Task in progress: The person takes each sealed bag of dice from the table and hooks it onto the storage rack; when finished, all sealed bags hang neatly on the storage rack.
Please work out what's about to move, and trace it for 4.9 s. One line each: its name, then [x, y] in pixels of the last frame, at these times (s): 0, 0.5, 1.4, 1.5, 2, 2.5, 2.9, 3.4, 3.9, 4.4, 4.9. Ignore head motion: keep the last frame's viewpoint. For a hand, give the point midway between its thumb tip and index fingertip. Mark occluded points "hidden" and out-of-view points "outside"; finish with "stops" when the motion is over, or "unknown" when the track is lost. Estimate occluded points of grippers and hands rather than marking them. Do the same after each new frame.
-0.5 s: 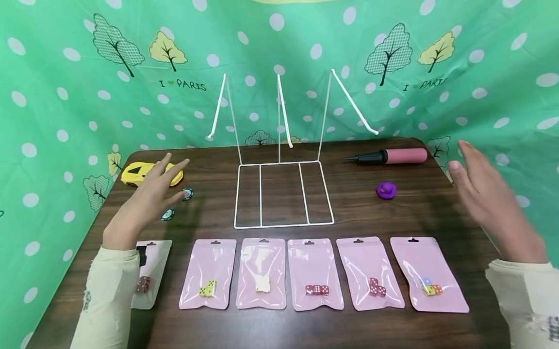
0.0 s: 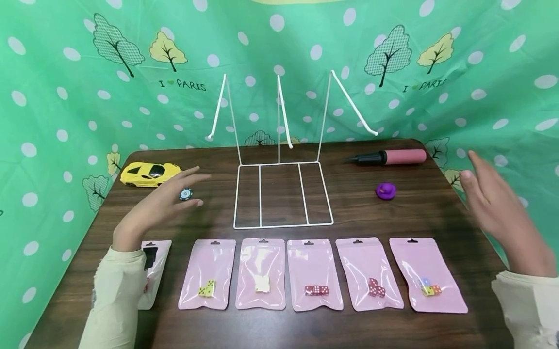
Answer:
left hand: [212, 192] [211, 200] [219, 206] [221, 208] [229, 214] [237, 220] [240, 223] [244, 225] [244, 227] stops
right hand: [480, 158] [497, 167] [512, 193] [510, 198] [504, 211] [498, 221] [492, 230] [475, 249] [468, 259] [462, 262] [461, 263]

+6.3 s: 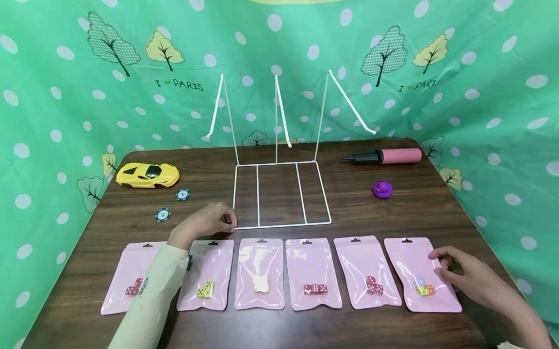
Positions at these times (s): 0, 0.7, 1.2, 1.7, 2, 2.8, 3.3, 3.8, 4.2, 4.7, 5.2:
pink bag of multicolored dice: [422, 274] [429, 267] [430, 254] [422, 239] [407, 228] [390, 217] [382, 209] [372, 200] [369, 196] [369, 188] [369, 179]
right hand: [445, 264] [455, 257] [459, 246] [452, 230] [440, 221] [425, 209] [417, 201] [409, 192] [407, 187] [408, 178] [411, 167]

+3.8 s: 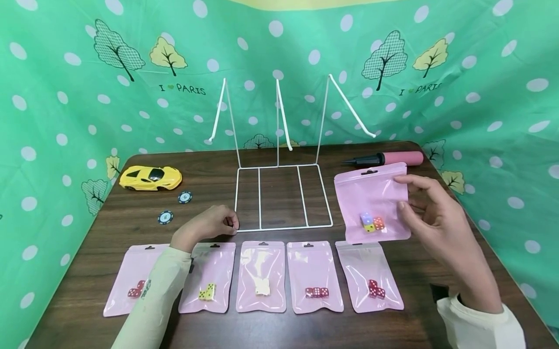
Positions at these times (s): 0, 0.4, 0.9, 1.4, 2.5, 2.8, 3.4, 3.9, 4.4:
pink bag of multicolored dice: [373, 203] [370, 199] [370, 190] [369, 182] [370, 172] [364, 171] [358, 161] [351, 151] [343, 139]
right hand: [410, 194] [408, 190] [409, 181] [411, 170] [410, 159] [404, 159] [396, 152] [387, 141] [376, 128]

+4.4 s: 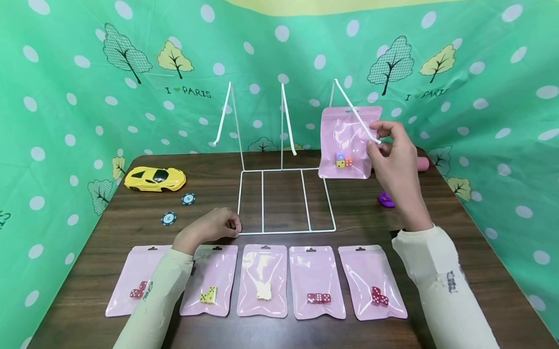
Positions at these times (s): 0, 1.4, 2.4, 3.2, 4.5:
pink bag of multicolored dice: [348, 143] [337, 121] [335, 113] stops
right hand: [381, 133] [367, 111] [415, 104] [479, 163] [437, 251]

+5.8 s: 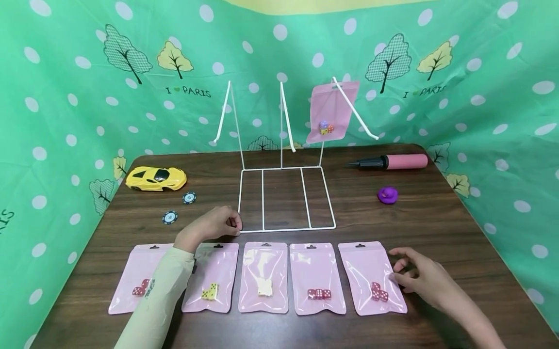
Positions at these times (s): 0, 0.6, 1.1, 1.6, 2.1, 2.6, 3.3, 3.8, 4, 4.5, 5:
pink bag of clustered red dice: [372, 278] [371, 280] [373, 269] [374, 253] [366, 246] [352, 238] [367, 213] [377, 185] [376, 180] [364, 169] [352, 150]
right hand: [400, 265] [396, 271] [399, 262] [404, 247] [398, 244] [387, 238] [410, 212] [418, 182] [415, 177] [399, 162] [385, 143]

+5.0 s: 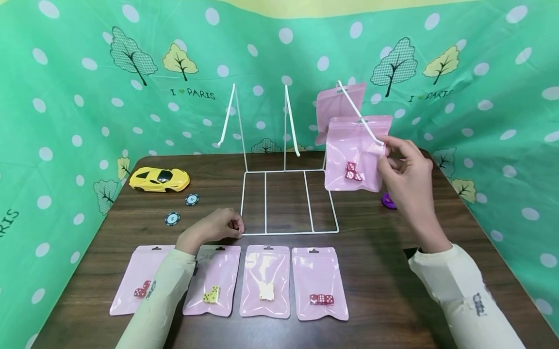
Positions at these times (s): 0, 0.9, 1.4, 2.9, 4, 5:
pink bag of clustered red dice: [356, 154] [340, 122] stops
right hand: [391, 147] [375, 128] [429, 131] [412, 257] [355, 277] [344, 275]

